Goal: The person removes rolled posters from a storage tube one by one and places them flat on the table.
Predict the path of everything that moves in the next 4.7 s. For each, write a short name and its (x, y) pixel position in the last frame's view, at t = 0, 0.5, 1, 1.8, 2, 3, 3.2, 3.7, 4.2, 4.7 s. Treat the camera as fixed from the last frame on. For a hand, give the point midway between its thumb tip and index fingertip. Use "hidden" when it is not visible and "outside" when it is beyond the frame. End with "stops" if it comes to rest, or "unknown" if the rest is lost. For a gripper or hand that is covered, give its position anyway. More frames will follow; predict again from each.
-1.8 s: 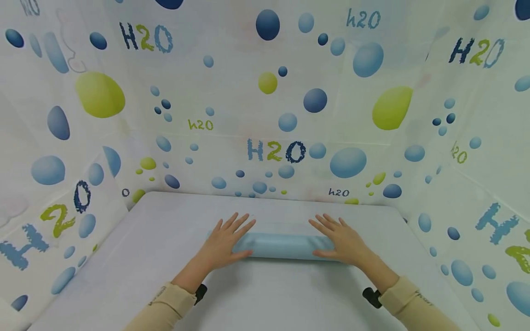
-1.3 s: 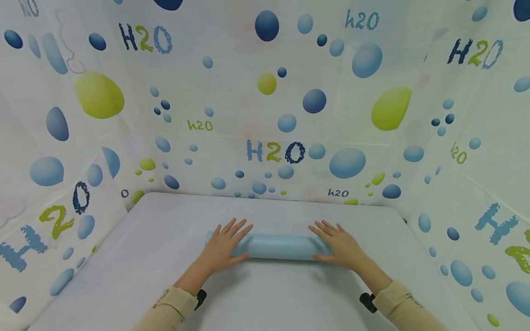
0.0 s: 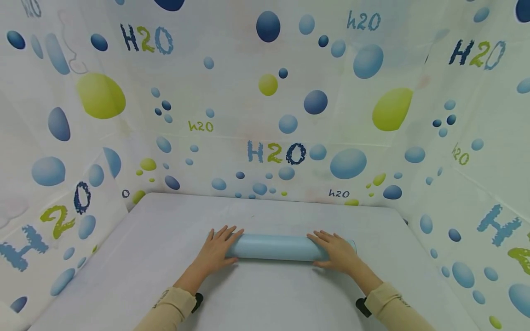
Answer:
light blue storage tube: (282, 247) (282, 248) (284, 249) (297, 258) (299, 259) (309, 267) (312, 268) stops
left hand: (234, 245) (232, 245) (234, 247) (245, 257) (247, 258) (257, 269) (259, 270) stops
right hand: (304, 250) (305, 250) (307, 251) (321, 260) (323, 261) (336, 269) (338, 270) (340, 271) (334, 272) (318, 271)

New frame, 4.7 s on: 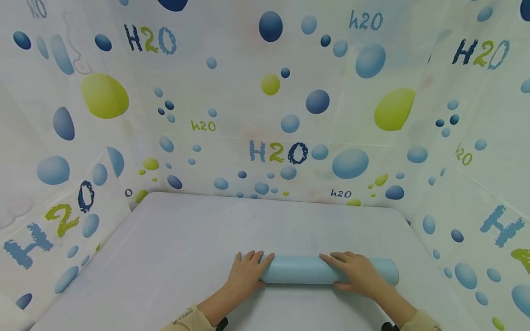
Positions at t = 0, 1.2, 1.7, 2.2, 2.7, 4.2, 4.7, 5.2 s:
left hand: (262, 270) (262, 270) (263, 267) (252, 250) (231, 249) (229, 271) stops
right hand: (320, 271) (297, 271) unknown

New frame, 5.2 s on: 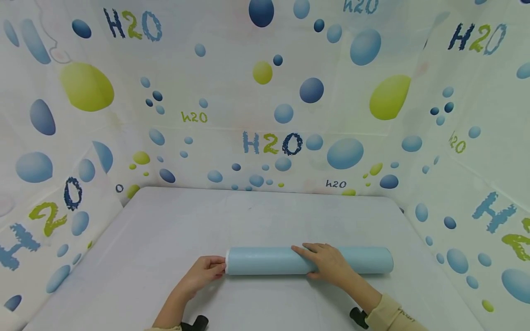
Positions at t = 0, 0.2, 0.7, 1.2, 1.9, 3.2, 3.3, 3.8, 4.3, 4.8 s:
white-backed rolled poster: (227, 262) (226, 262) (223, 261) (219, 262) (215, 262) (207, 262) (207, 262) (211, 262) stops
left hand: (222, 264) (219, 265) (212, 264) (205, 263) (196, 263) (179, 262) (179, 262) (177, 248) (213, 257) (218, 262)

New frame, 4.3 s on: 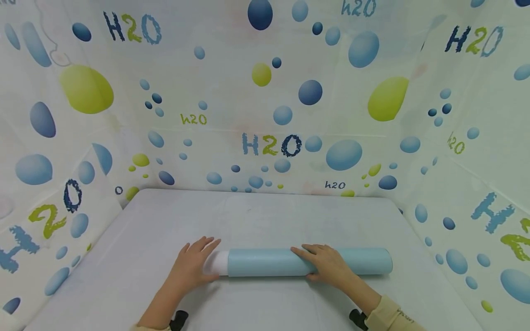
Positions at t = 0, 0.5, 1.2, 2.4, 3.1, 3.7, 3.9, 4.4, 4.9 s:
light blue storage tube: (310, 262) (309, 262) (308, 261) (323, 263) (335, 263) (345, 262) (347, 262) (349, 260) (360, 260)
left hand: (213, 258) (218, 263) (217, 264) (213, 264) (208, 262) (198, 261) stops
right hand: (293, 264) (293, 264) (292, 263) (305, 264) (316, 264) (323, 263) (327, 260) (336, 254) (353, 253)

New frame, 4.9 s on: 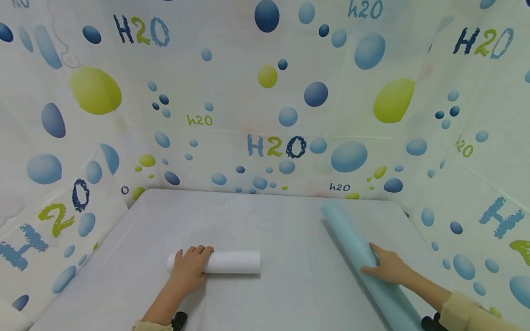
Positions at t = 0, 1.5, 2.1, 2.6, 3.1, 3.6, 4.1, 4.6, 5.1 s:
white-backed rolled poster: (214, 262) (219, 260) (240, 258) (257, 258) (268, 258) (270, 258) (272, 259) (273, 260) (274, 262)
left hand: (203, 262) (208, 260) (227, 257) (244, 257) (254, 257) (255, 258) (257, 256) (262, 251) (269, 247)

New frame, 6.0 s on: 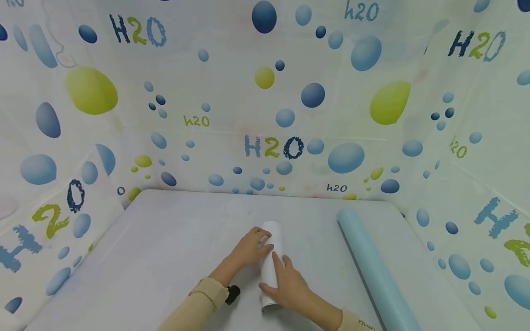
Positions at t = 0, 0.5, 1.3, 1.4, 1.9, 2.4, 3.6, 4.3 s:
left hand: (265, 240) (258, 241) (263, 242) (265, 241) (282, 253) (274, 261) (252, 267) (236, 268)
right hand: (261, 268) (262, 264) (272, 259) (269, 259) (270, 261) (270, 271) (284, 285) (300, 285)

